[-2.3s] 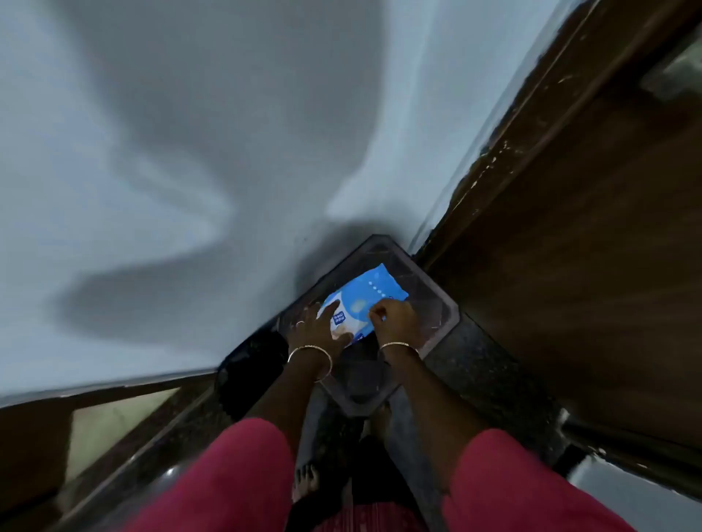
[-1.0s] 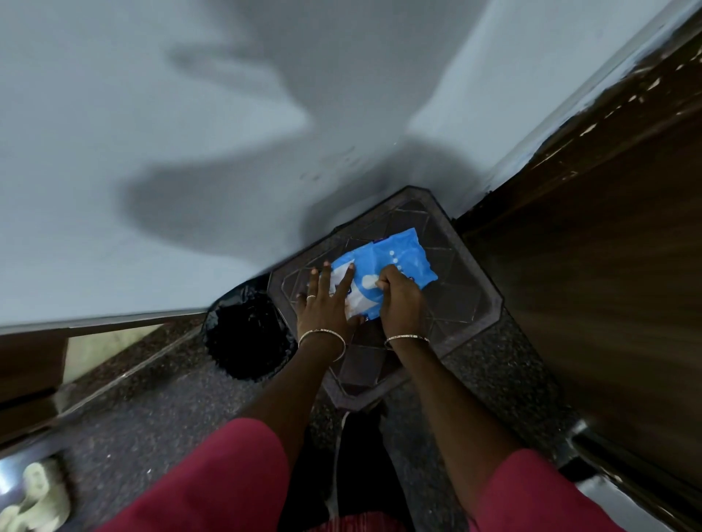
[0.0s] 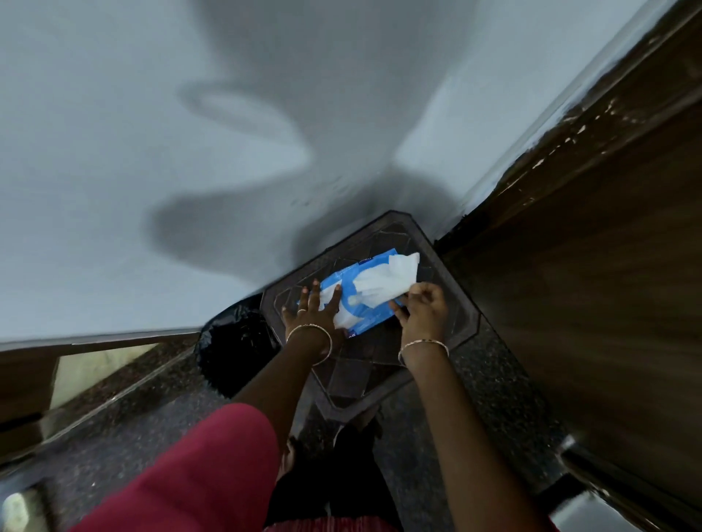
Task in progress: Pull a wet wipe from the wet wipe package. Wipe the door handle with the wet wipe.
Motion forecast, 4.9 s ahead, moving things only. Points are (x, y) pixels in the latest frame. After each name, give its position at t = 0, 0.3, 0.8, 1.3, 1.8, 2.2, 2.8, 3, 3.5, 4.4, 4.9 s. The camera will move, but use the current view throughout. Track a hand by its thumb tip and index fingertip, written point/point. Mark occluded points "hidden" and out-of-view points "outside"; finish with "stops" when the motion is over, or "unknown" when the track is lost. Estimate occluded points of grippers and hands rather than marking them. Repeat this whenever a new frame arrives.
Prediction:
white wet wipe: (386, 280) (406, 287) (536, 381) outside hidden outside outside outside outside outside hidden
left hand: (349, 330)/(337, 285) (370, 269)/(381, 282) (546, 356)/(561, 373) outside outside outside outside outside outside outside outside
right hand: (409, 289)/(412, 288) (439, 286)/(438, 271) (578, 386)/(591, 318) outside unknown

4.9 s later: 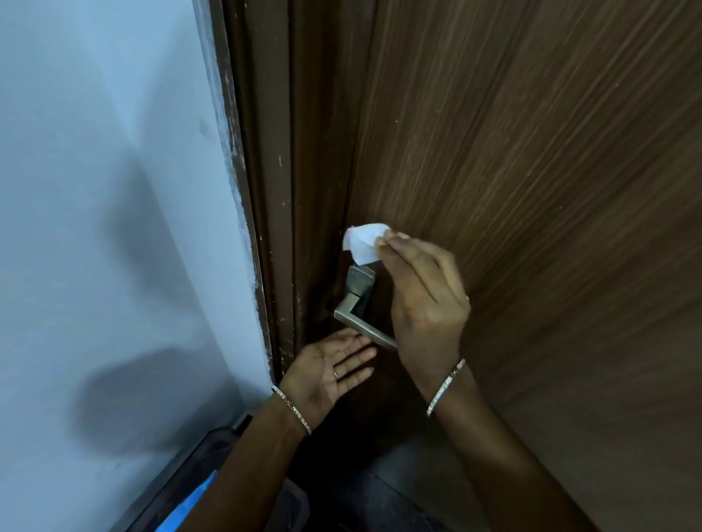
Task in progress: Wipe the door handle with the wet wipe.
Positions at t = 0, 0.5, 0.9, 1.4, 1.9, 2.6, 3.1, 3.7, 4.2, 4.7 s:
white wet wipe: (364, 242) (387, 283) (383, 299) (356, 276) (344, 275) (359, 292) (344, 291) (331, 302) (358, 332) (390, 346)
left hand: (353, 341)/(361, 332) (357, 363)/(365, 334) (354, 372)/(365, 335) (354, 374)/(368, 336) (352, 373)/(368, 336) (354, 371)/(368, 333) (351, 367)/(365, 335) (323, 347)/(338, 331) (315, 347)/(328, 326) (316, 348)/(330, 327)
right hand: (401, 255)/(392, 238) (417, 293)/(405, 274) (410, 301)/(398, 287) (379, 286)/(374, 262) (347, 292)/(344, 282) (364, 307)/(365, 305) (352, 313)/(344, 306) (353, 317)/(337, 285) (342, 334)/(345, 331) (371, 341)/(384, 333)

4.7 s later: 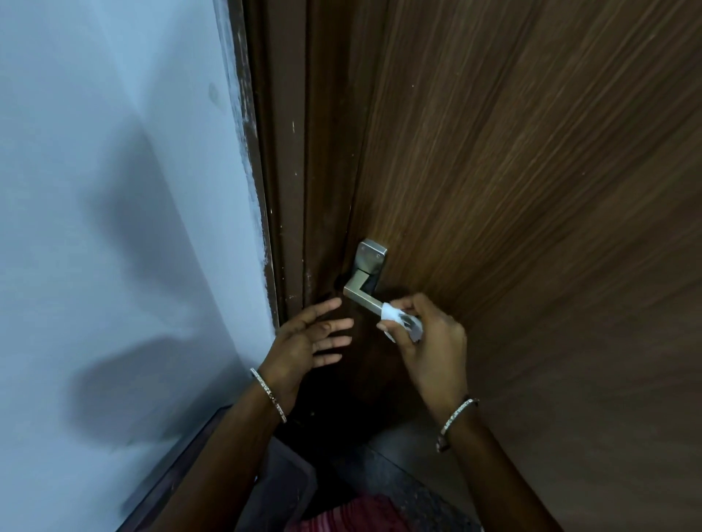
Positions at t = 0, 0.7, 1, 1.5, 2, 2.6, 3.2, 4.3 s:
white wet wipe: (400, 322) (407, 329) (382, 314) (395, 330) (380, 321) (402, 323) (391, 328) (350, 284)
left hand: (326, 325)/(340, 304) (324, 329)/(338, 283) (326, 331)/(346, 279) (319, 331)/(349, 280) (318, 333)/(349, 279) (316, 330)/(348, 279) (317, 332)/(333, 276) (314, 335)/(329, 283)
right hand: (381, 318)/(394, 310) (392, 316)/(400, 317) (370, 303)/(379, 307) (408, 328)/(405, 321) (380, 316)/(357, 296) (399, 318)/(369, 312) (387, 323)/(363, 310) (354, 299)/(361, 290)

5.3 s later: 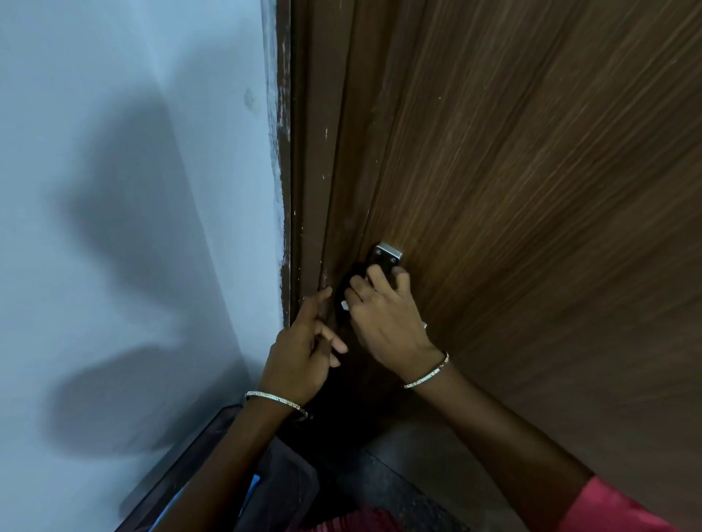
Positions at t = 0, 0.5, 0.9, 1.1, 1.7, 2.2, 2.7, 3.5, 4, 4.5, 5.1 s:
white wet wipe: (346, 305) (353, 318) (401, 347) (372, 317) (388, 293) (375, 297) (362, 289) (396, 289) (389, 267) (399, 247) (389, 243)
left hand: (325, 336)/(331, 286) (324, 332)/(332, 285) (345, 333)/(370, 275) (342, 335)/(370, 277) (342, 325)/(368, 275) (343, 322)/(365, 276) (342, 325)/(365, 276) (341, 330)/(366, 278) stops
right hand: (354, 305)/(356, 297) (358, 322)/(360, 319) (407, 343)/(416, 338) (373, 316)/(376, 312) (388, 300)/(385, 301) (375, 305)/(373, 303) (382, 304)/(374, 299) (401, 295)/(416, 283) (394, 268)/(399, 268) (415, 251)/(412, 252) (394, 265)/(393, 252)

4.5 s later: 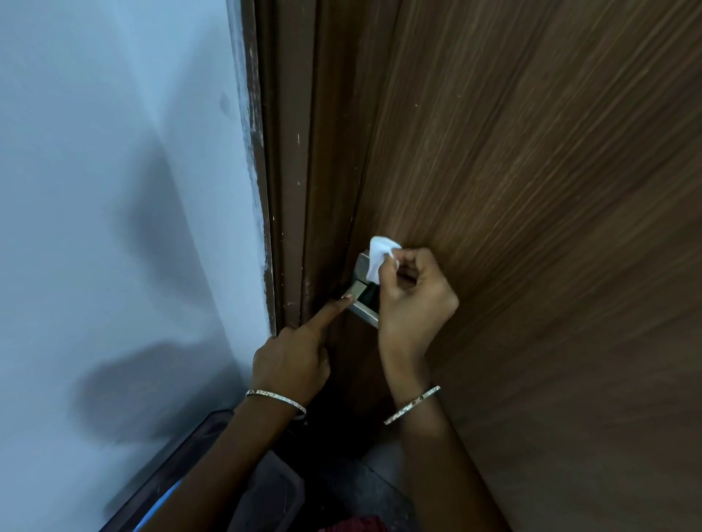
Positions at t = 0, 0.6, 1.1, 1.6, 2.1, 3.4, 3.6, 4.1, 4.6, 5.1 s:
white wet wipe: (381, 256) (371, 251) (365, 246) (378, 291) (379, 281) (375, 308) (377, 308) (338, 292) (360, 315) (411, 347)
left hand: (319, 343)/(348, 287) (321, 343)/(346, 289) (320, 344)/(347, 288) (322, 337)/(343, 283) (319, 340)/(343, 285) (321, 343)/(345, 289) (322, 341)/(344, 288) (329, 341)/(349, 289) (323, 350)/(348, 291) (313, 353)/(333, 317)
right hand: (396, 259)/(393, 260) (376, 273)/(376, 260) (369, 279)/(364, 249) (374, 295)/(382, 291) (372, 271)/(386, 279) (376, 314)/(377, 315) (376, 311)/(373, 313) (337, 310)/(331, 299) (369, 318)/(362, 316) (421, 347)/(426, 346)

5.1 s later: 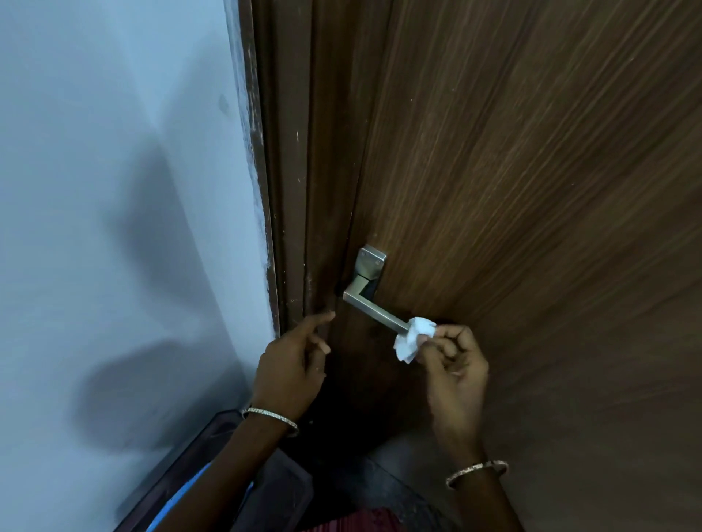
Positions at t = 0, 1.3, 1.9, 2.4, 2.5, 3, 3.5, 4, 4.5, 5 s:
white wet wipe: (414, 339) (352, 288) (355, 302) (388, 337) (397, 337) (356, 316) (342, 298) (356, 368) (338, 277) (338, 300)
left hand: (317, 348)/(336, 312) (308, 348)/(329, 333) (316, 343)/(338, 328) (316, 341)/(339, 325) (316, 341)/(336, 325) (316, 332)/(331, 306) (319, 330)/(333, 304) (319, 329)/(332, 309) (313, 333)/(326, 316) (316, 333)/(330, 316)
right hand: (424, 338)/(428, 337) (359, 305)/(350, 293) (353, 301)/(356, 295) (408, 325)/(399, 313) (422, 330)/(407, 327) (351, 322)/(346, 304) (334, 300)/(328, 292) (361, 363)/(344, 352) (353, 288)/(349, 278) (356, 297)/(333, 283)

